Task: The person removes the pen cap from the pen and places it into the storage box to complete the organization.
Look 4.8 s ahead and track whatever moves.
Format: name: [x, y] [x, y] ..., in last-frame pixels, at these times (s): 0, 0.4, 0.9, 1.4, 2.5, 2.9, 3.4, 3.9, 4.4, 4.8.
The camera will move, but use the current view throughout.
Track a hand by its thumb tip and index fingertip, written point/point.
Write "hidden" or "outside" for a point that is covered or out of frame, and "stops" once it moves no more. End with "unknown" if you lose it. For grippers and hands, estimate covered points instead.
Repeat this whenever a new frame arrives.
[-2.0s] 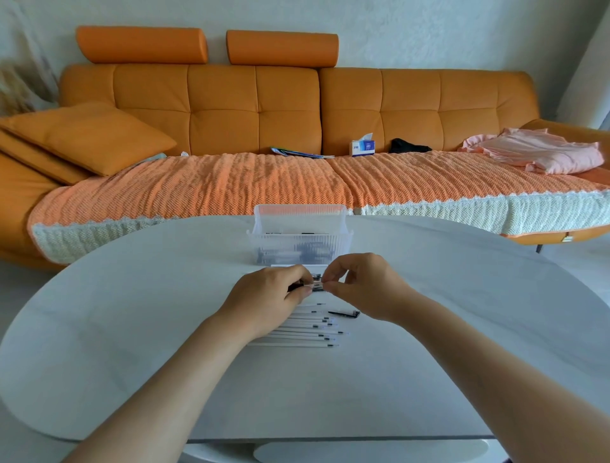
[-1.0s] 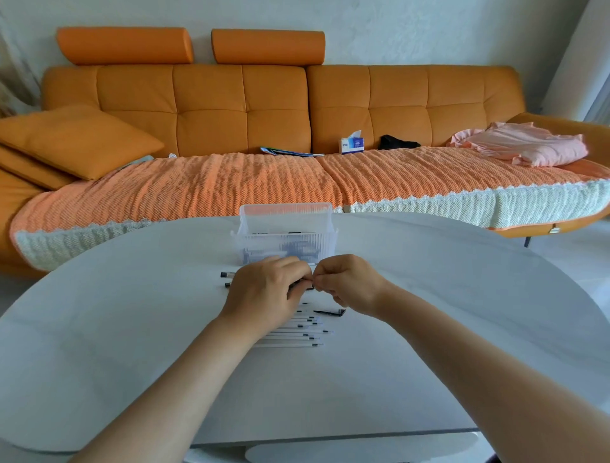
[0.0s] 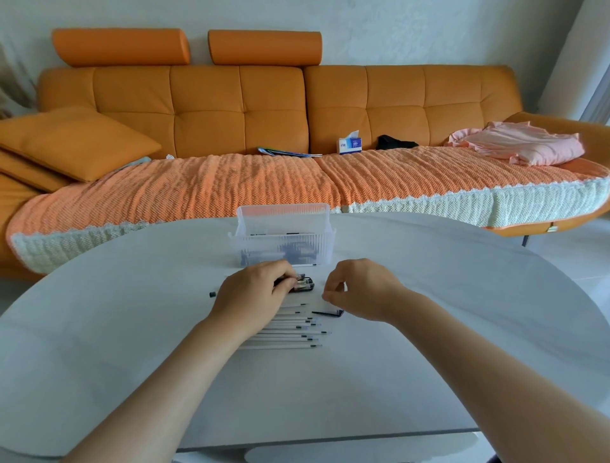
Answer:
clear pen with black grip: [259, 286] [261, 289] [263, 289] [263, 288] [273, 287] [269, 287] [270, 286] [270, 287] [272, 285] [274, 283]
silver cone pen tip: [341, 285] [341, 285] [341, 285] [327, 263] [309, 285] [302, 286] [306, 285] [307, 289] [315, 284] [316, 282]
left hand: [293, 276]/[293, 279] [295, 284]/[297, 283] [295, 281]/[299, 283] [293, 281]/[296, 283] [301, 289]/[302, 283] [299, 289]/[298, 286] [299, 286]/[300, 288] [302, 292]/[305, 289] [301, 288]/[310, 276] [304, 287]/[312, 278]
right hand: [326, 292]/[327, 297] [322, 298]/[318, 293] [337, 276]/[322, 275] [333, 258]/[316, 263] [310, 285]/[307, 281] [303, 288]/[302, 286] [306, 286]/[306, 287] [307, 289]/[310, 294] [311, 288]/[314, 285] [318, 280]/[320, 290]

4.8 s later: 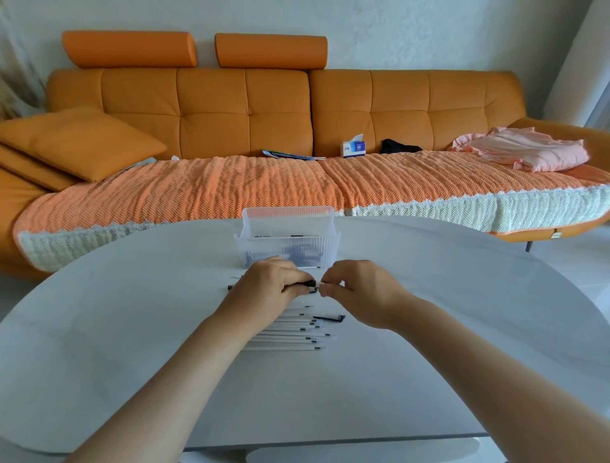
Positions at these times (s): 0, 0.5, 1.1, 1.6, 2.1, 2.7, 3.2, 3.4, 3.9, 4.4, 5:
clear pen with black grip: [278, 285] [277, 286] [280, 289] [280, 289] [276, 285] [284, 223] [281, 239] [286, 237] stops
pen cap with black clip: [330, 318] [326, 318] [332, 291] [330, 290] [304, 283] [305, 217] hidden hidden hidden hidden hidden
white pen refill: hidden hidden hidden hidden hidden [287, 309] [287, 309] [287, 309] [287, 309] [281, 310] [289, 288]
left hand: [308, 289]/[317, 281] [299, 285]/[305, 279] [305, 292]/[310, 287] [302, 291]/[309, 291] [290, 286]/[294, 277] [263, 255]/[256, 222] [268, 268]/[260, 228] [270, 264]/[265, 225] [286, 287]/[290, 287] [291, 299]/[292, 300] [292, 284]/[292, 287]
right hand: [322, 283]/[324, 293] [327, 317]/[325, 310] [331, 291]/[329, 287] [316, 288]/[325, 299] [303, 283]/[291, 286] [315, 209]/[301, 211] [285, 237]/[284, 250] [293, 237]/[284, 232] [332, 281]/[327, 277] [330, 283]/[325, 287] [322, 286]/[317, 287]

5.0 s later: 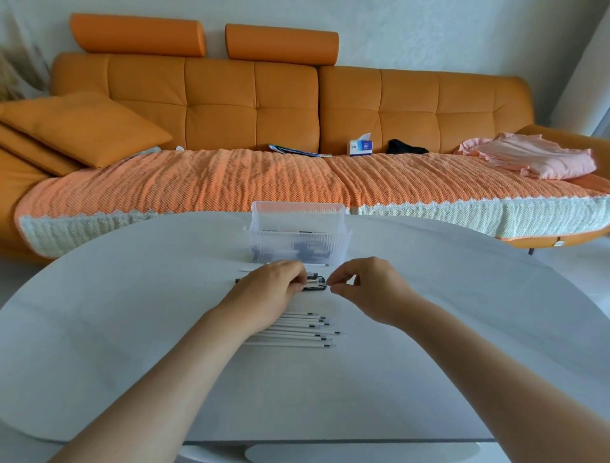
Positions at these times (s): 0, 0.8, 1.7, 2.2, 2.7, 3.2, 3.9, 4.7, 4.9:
clear pen with black grip: [293, 288] [293, 288] [293, 288] [293, 291] [295, 283] [286, 281] [275, 278] [281, 287] [284, 287]
pen cap with black clip: [316, 288] [316, 288] [316, 288] [321, 292] [328, 285] [319, 283] [334, 290] [337, 304] [337, 304]
white pen refill: [297, 284] [295, 290] [285, 312] hidden hidden hidden hidden hidden hidden
left hand: [302, 281]/[303, 283] [305, 282]/[307, 285] [294, 298]/[297, 299] [295, 290]/[299, 276] [308, 283]/[309, 279] [306, 286]/[305, 288] [284, 277]/[287, 273] [295, 286]/[299, 283] [300, 286]/[303, 281]
right hand: [332, 284]/[327, 284] [328, 286]/[328, 292] [313, 286]/[310, 283] [316, 293]/[313, 288] [319, 283]/[312, 283] [315, 281]/[320, 293] [336, 287]/[326, 275] [329, 282]/[318, 278] [320, 283]/[315, 288]

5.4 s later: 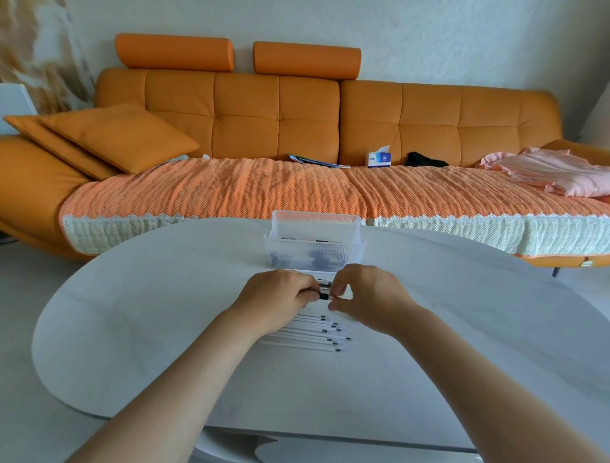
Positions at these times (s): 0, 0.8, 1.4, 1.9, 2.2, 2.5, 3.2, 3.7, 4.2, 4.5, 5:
clear pen with black grip: [299, 295] [298, 296] [291, 295] [250, 280] [274, 281] [281, 285] [279, 295] [268, 278] [265, 285] [268, 272] [296, 277]
silver cone pen tip: [334, 298] [330, 299] [331, 296] [364, 285] [360, 287] [357, 290] [348, 296] hidden hidden hidden [361, 294]
white pen refill: hidden hidden hidden [320, 285] [312, 289] [314, 291] [307, 310] stops
white pen refill: hidden hidden hidden [312, 272] [312, 272] [312, 272] [312, 272] [312, 272] [301, 271] [309, 271] [339, 277]
left hand: [316, 287]/[318, 291] [319, 298]/[314, 292] [308, 287]/[301, 304] [265, 282]/[267, 281] [300, 285]/[301, 279] [308, 285]/[307, 282] [301, 298]/[305, 295] [284, 276]/[293, 268] [278, 284]/[292, 276] [287, 270]/[293, 257] [320, 277]/[313, 280]
right hand: [328, 302]/[331, 292] [328, 299]/[329, 297] [331, 295]/[330, 298] [361, 281]/[355, 289] [340, 285]/[336, 289] [343, 290]/[341, 287] [351, 296]/[345, 294] [324, 266]/[313, 267] [316, 272]/[313, 278] [324, 267]/[320, 267] [355, 275]/[342, 275]

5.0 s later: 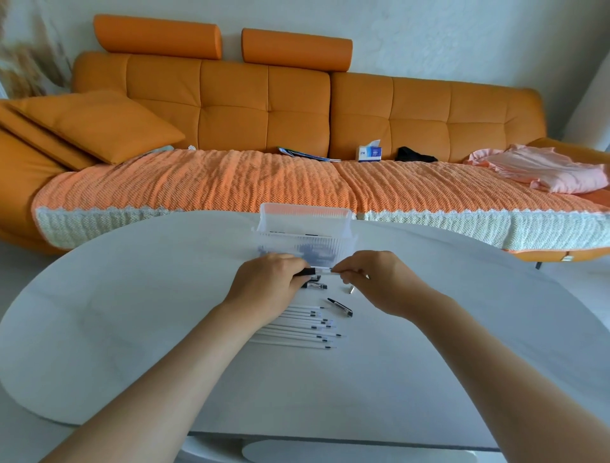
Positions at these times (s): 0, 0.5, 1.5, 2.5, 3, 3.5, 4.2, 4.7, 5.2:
clear pen with black grip: [284, 272] [263, 274] [257, 275] [280, 283] [277, 280] [278, 284] [280, 281] [279, 279] [282, 285]
white pen refill: [329, 272] [325, 270] [319, 273] [314, 282] hidden hidden hidden hidden hidden
left hand: [309, 272]/[302, 275] [297, 266]/[299, 265] [290, 268]/[299, 262] [308, 285]/[313, 278] [315, 283]/[315, 282] [313, 281]/[313, 283] [316, 280]/[315, 283] [315, 280]/[314, 283] [319, 285]/[317, 285]
right hand: [345, 270]/[332, 270] [359, 269]/[349, 275] [353, 272]/[340, 275] [322, 284]/[320, 285] [321, 284]/[321, 289] [330, 287]/[331, 290] [335, 282]/[335, 287] [334, 282]/[333, 289] [352, 285]/[342, 284]

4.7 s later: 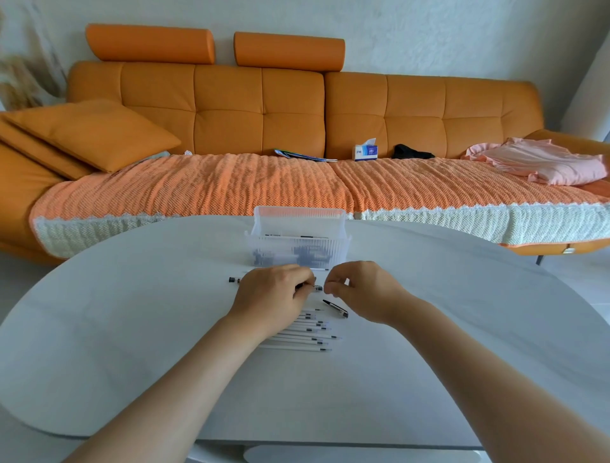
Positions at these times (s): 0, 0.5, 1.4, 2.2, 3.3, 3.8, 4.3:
silver cone pen tip: hidden hidden [341, 274] [311, 285] stops
right hand: [329, 284]/[328, 291] [347, 286]/[337, 285] [348, 269]/[332, 274] [315, 290]/[313, 283] [308, 293]/[304, 284] [311, 294]/[311, 283] [312, 289]/[315, 290]

